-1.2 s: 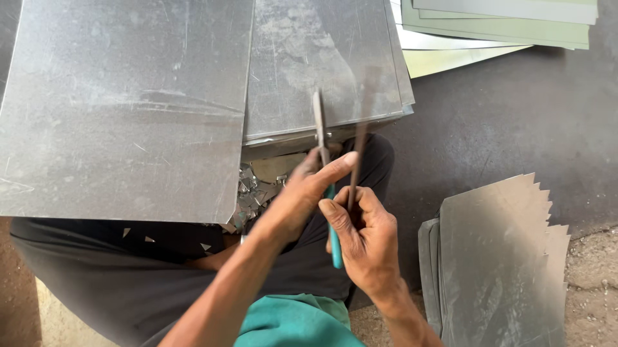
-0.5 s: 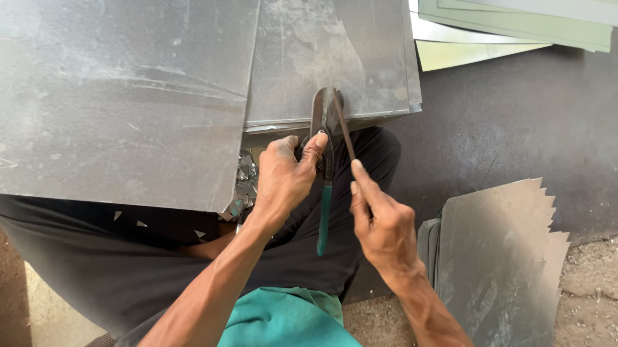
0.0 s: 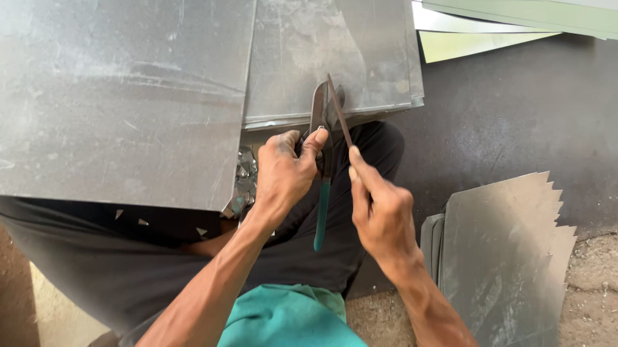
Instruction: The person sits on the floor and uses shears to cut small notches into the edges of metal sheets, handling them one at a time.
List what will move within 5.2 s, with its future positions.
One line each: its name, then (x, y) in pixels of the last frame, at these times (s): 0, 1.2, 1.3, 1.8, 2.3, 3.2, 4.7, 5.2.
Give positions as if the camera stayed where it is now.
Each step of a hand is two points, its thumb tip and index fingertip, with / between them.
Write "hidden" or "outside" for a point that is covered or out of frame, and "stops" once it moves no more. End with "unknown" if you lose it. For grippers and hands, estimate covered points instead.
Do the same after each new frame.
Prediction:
metal shears with teal handles: (325, 153) (308, 206) (315, 210) (316, 222) (331, 305) (303, 241) (277, 238) (361, 268)
thin rusty metal file: (348, 138) hidden hidden hidden (289, 226) stops
large rectangular metal sheet: (118, 87) (118, 87) (118, 87) (118, 87) (118, 87) (118, 87) (187, 77) (206, 85)
left hand: (323, 131)/(307, 156) (312, 203)/(321, 209) (304, 197)/(326, 214) (298, 205)/(320, 231) (324, 302)/(338, 296) (242, 250)/(258, 248) (204, 167)/(206, 179) (276, 176)/(264, 209)
right hand: (354, 166)/(354, 138) (296, 287)/(309, 267) (312, 281)/(321, 276) (337, 307)/(342, 295) (336, 281)/(336, 265) (307, 318)/(288, 296) (271, 293)/(273, 280) (338, 331)/(336, 290)

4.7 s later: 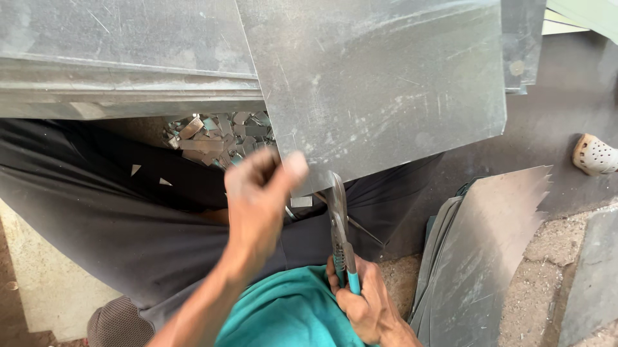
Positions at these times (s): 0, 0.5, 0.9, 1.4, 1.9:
metal shears with teal handles: (341, 233) (415, 266) (419, 261) (421, 246) (404, 252)
large rectangular metal sheet: (377, 63) (308, 56) (324, 66) (327, 81) (317, 78)
left hand: (303, 158)/(294, 170) (368, 173)/(347, 206) (450, 193)/(439, 185) (454, 192)/(442, 184) (453, 190)/(440, 183)
right hand: (343, 291)/(335, 276) (399, 326)/(384, 283) (403, 314)/(388, 271) (404, 297)/(393, 284) (389, 309)/(372, 293)

